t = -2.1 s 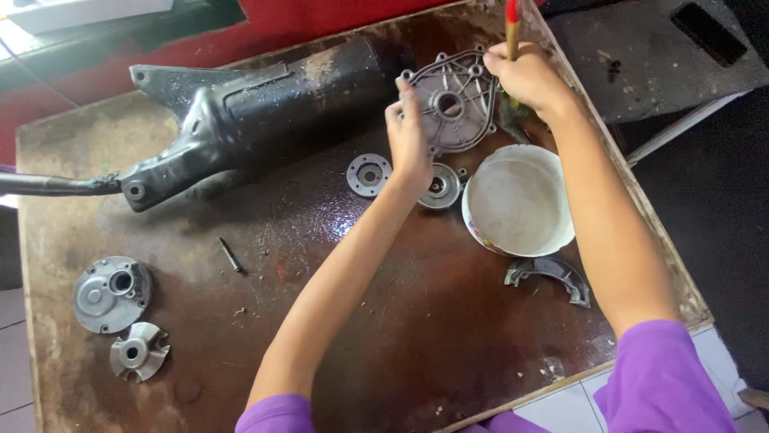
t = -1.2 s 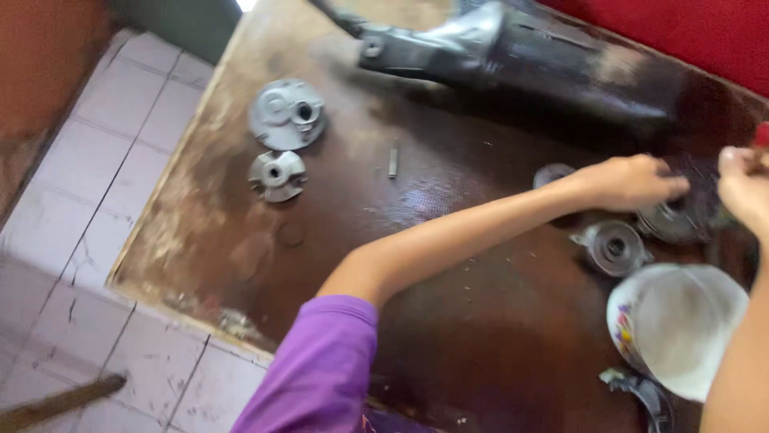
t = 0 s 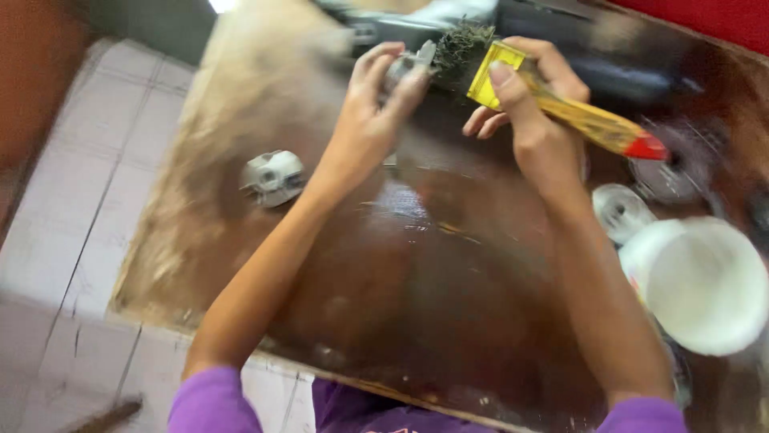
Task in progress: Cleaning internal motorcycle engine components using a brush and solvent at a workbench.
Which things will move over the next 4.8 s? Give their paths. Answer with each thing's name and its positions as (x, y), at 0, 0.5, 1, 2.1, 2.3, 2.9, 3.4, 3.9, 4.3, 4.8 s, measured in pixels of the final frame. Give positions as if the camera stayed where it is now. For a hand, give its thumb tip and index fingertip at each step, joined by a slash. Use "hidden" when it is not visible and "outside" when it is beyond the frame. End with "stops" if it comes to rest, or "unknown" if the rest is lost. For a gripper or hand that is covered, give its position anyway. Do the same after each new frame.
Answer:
yellow paintbrush with red tip: (547, 101) outside (725, 293) (539, 207) (523, 218) (563, 201) (575, 204) (574, 199) (543, 216) (544, 215)
round metal cover with off-centre hole: (408, 67) (616, 250) (549, 211) (475, 174) (481, 178) (475, 172) (479, 166) (473, 165) stops
left hand: (416, 88)/(401, 57) (654, 210)/(664, 218) (555, 165)/(581, 174) (467, 130)/(504, 125) (480, 140)/(513, 132) (471, 134)/(515, 143) (469, 125)/(498, 114) (474, 132)/(501, 115) (460, 129)/(493, 111) (466, 121)/(493, 106)
right hand: (501, 68)/(495, 54) (757, 286)/(753, 281) (699, 241)/(696, 220) (503, 184)/(502, 163) (509, 181)/(506, 161) (527, 178)/(535, 171) (529, 185)/(519, 181) (543, 174)/(534, 179) (528, 183)/(525, 185) (531, 182)/(528, 185)

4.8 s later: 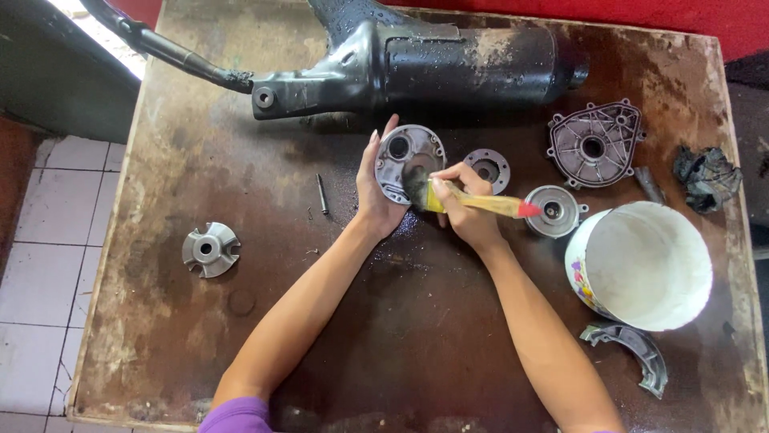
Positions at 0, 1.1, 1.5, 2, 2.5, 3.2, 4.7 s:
yellow paintbrush with red tip: (469, 201) (474, 191) (456, 202) (466, 197) (463, 207) (477, 192) (478, 188)
right hand: (447, 174)/(447, 177) (436, 177)/(429, 170) (434, 178)/(426, 170) (446, 167)/(441, 153) (448, 174)/(441, 165) (462, 162)/(461, 157) (449, 170)/(446, 170)

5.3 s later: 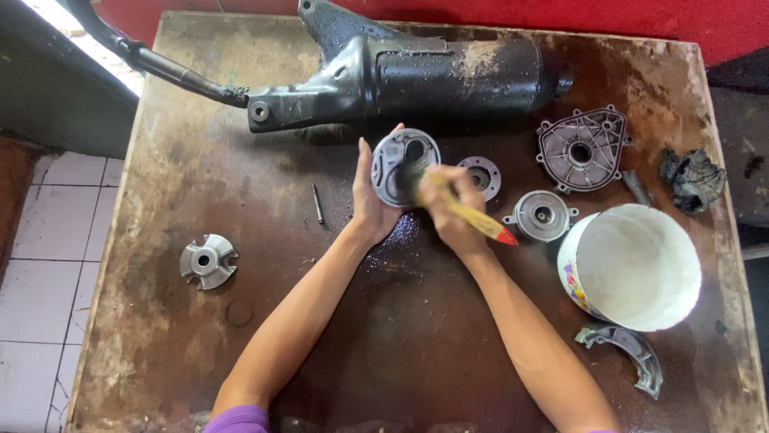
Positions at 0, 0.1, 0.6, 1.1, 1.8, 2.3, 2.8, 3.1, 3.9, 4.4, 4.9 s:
left hand: (364, 143)/(405, 125) (359, 143)/(405, 128) (363, 146)/(408, 131) (375, 154)/(410, 128) (376, 147)/(409, 129) (374, 149)/(413, 140) (374, 156)/(407, 131) (359, 150)/(413, 151) (368, 152)/(409, 146) (367, 151)/(410, 144) (371, 152)/(411, 150)
right hand: (439, 175)/(443, 164) (414, 195)/(413, 185) (432, 187)/(429, 186) (429, 190)/(428, 189) (459, 168)/(451, 160) (454, 168)/(446, 160) (457, 166)/(451, 154) (433, 184)/(428, 176) (440, 181)/(431, 174) (441, 176)/(435, 167) (454, 172)/(444, 163)

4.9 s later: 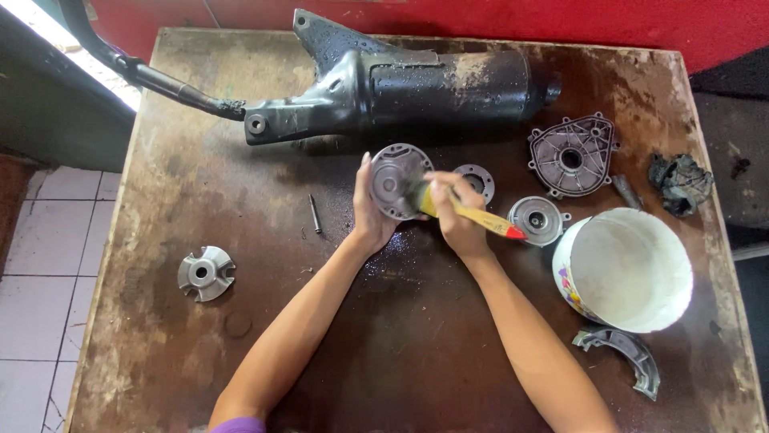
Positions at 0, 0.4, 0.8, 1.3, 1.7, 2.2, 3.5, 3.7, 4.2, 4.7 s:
yellow paintbrush with red tip: (463, 212) (482, 197) (467, 207) (472, 206) (461, 214) (578, 226) (438, 214) (442, 204) (457, 217) (452, 232)
left hand: (367, 160)/(407, 158) (364, 164)/(394, 157) (354, 157)/(394, 153) (367, 159)/(413, 156) (362, 155)/(409, 154) (359, 151)/(405, 143) (374, 161)/(412, 145) (377, 158)/(414, 143) (363, 162)/(392, 138) (358, 164)/(389, 146)
right hand: (449, 178)/(439, 170) (454, 178)/(442, 177) (432, 195)/(425, 191) (433, 188)/(437, 184) (446, 182)/(448, 181) (538, 185)/(540, 190) (405, 195)/(403, 182) (423, 166)/(422, 160) (442, 182)/(438, 174) (435, 194)/(432, 194)

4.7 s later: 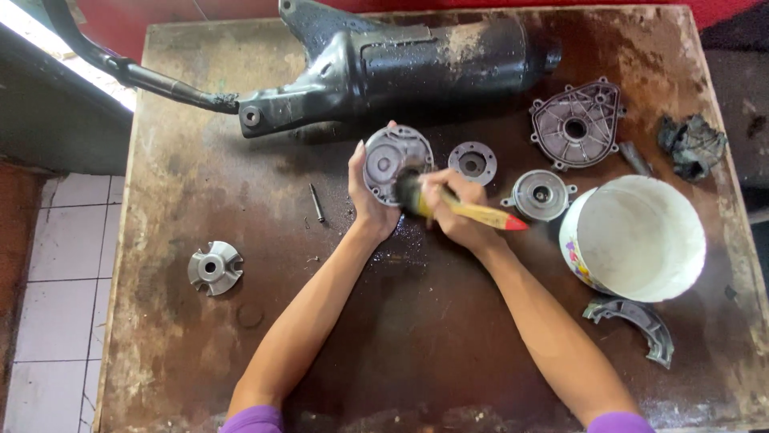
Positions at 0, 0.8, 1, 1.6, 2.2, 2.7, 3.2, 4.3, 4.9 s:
yellow paintbrush with red tip: (460, 209) (469, 198) (458, 210) (472, 186) (474, 186) (477, 185) (471, 187) (466, 192) (473, 188)
left hand: (359, 146)/(389, 125) (340, 148)/(395, 124) (336, 149)/(393, 125) (335, 154)/(392, 127) (347, 153)/(405, 140) (344, 156)/(407, 141) (347, 147)/(407, 135) (367, 152)/(414, 130) (365, 141)/(398, 118)
right hand: (440, 172)/(438, 171) (429, 183)/(426, 182) (439, 174)/(437, 178) (429, 181)/(426, 183) (462, 156)/(460, 154) (457, 157)/(454, 157) (453, 161)/(448, 161) (429, 173)/(429, 167) (451, 160)/(449, 157)

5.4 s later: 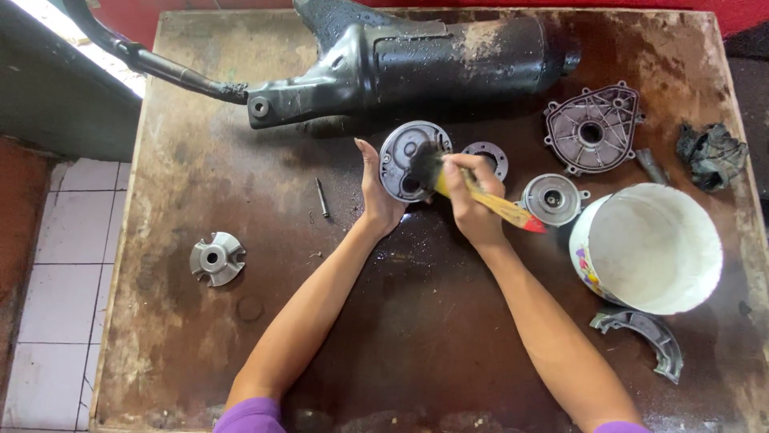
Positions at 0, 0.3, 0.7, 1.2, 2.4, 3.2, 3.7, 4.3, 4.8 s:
yellow paintbrush with red tip: (476, 195) (486, 188) (353, 169) (278, 152) (555, 236) (576, 213) (457, 193) (469, 181) (463, 192)
round metal cover with off-centre hole: (415, 161) (406, 164) (269, 165) (217, 169) (192, 185) stops
small three-notched metal plate: (217, 259) (217, 259) (217, 259) (217, 259) (438, 228) (485, 177) (414, 165) (417, 160) (411, 164)
left hand: (353, 146)/(420, 143) (391, 148)/(411, 143) (251, 143)/(265, 154) (217, 171)/(180, 155) (415, 206)/(434, 214) (457, 146)/(493, 152) (388, 132)/(421, 122) (384, 129)/(422, 131) (364, 136)/(414, 135)
right hand: (453, 167)/(449, 164) (464, 163)/(460, 153) (314, 149)/(302, 135) (239, 143)/(230, 147) (507, 212)/(509, 211) (529, 191)/(534, 182) (421, 175)/(420, 167) (439, 158)/(437, 158) (444, 160)/(443, 159)

